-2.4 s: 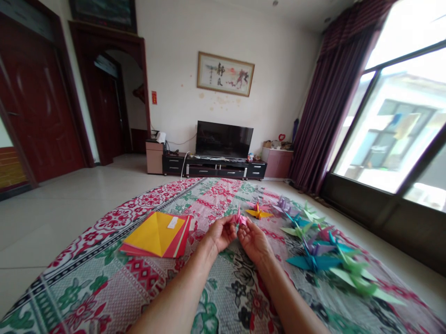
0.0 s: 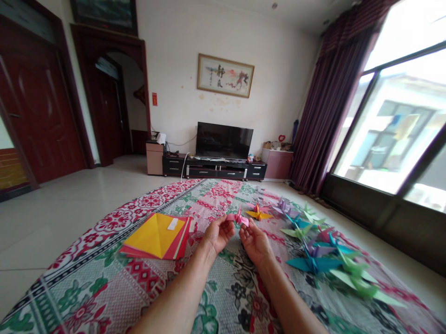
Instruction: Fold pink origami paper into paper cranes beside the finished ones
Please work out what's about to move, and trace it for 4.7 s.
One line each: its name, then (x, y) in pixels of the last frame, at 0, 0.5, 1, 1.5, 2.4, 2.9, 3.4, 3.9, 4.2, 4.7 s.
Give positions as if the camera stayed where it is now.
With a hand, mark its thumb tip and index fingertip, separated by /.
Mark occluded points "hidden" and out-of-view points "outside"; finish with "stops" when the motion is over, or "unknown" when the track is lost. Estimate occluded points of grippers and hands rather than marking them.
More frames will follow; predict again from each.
right hand: (247, 223)/(252, 219) (248, 222)/(252, 219) (249, 222)/(251, 219) (249, 226)/(250, 214) (238, 226)/(239, 221) stops

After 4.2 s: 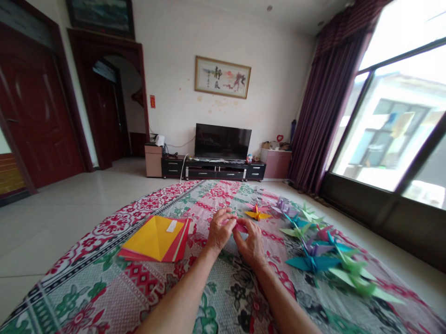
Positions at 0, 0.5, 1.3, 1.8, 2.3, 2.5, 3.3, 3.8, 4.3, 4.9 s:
left hand: (234, 220)/(238, 218) (234, 221)/(236, 217) (232, 218)/(224, 207) (228, 217)/(228, 209) (228, 222)/(235, 222) (229, 224)/(237, 226) (238, 224)/(239, 228) (237, 223)/(238, 227) (238, 226)/(242, 225) (237, 221)/(239, 219)
right hand: (236, 229)/(236, 223) (236, 228)/(237, 222) (236, 227)/(240, 220) (244, 221)/(240, 220) (240, 222)/(238, 220) (239, 223)/(238, 220) (245, 222)/(242, 221) (246, 223)/(244, 222) (247, 221)/(246, 221) (239, 223)/(239, 221)

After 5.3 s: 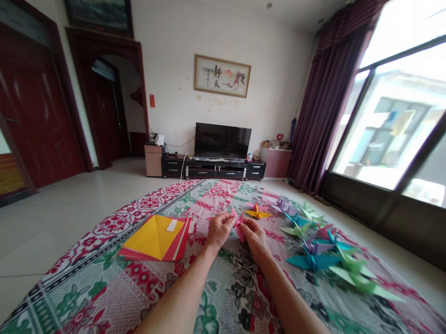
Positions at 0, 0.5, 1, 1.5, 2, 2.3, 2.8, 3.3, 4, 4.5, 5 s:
pink paper crane: (238, 226) (239, 227) (237, 227) (239, 226) (239, 224) (235, 218) (237, 223) stops
left hand: (234, 218)/(236, 220) (236, 219)/(239, 222) (236, 221)/(239, 221) (236, 220)/(239, 221) (236, 221)/(238, 218) (235, 222)/(237, 213) (233, 218)/(236, 211) (233, 222)/(238, 217) (231, 222)/(236, 219) (230, 223)/(236, 219) (234, 226)/(239, 223)

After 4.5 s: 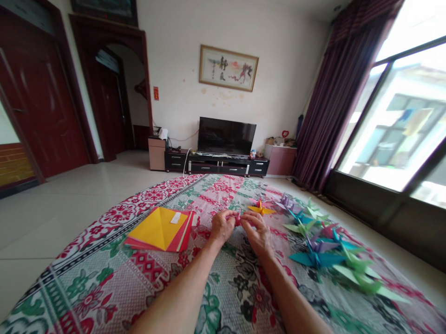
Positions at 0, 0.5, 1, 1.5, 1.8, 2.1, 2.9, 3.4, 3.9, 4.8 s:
left hand: (233, 218)/(238, 214) (236, 221)/(241, 219) (241, 223)/(244, 219) (242, 222)/(246, 219) (241, 221)/(245, 219) (242, 222)/(246, 221) (243, 224)/(246, 222) (242, 225)/(246, 223) stops

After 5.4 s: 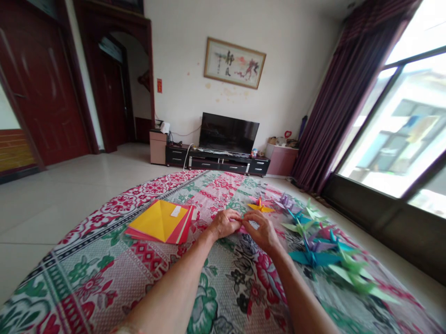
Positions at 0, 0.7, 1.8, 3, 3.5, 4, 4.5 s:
pink paper crane: (240, 221) (239, 221) (241, 226) (256, 218) (260, 220) stops
left hand: (239, 224)/(245, 223) (240, 224)/(245, 225) (237, 225)/(243, 222) (245, 216)/(247, 214) (254, 217)/(256, 215) (258, 216)/(258, 214) (256, 216)/(258, 211)
right hand: (244, 221)/(242, 222) (251, 218)/(245, 220) (252, 227)/(246, 222) (268, 222)/(265, 217) (273, 221)/(270, 217) (274, 224)/(273, 215) (271, 224)/(271, 215)

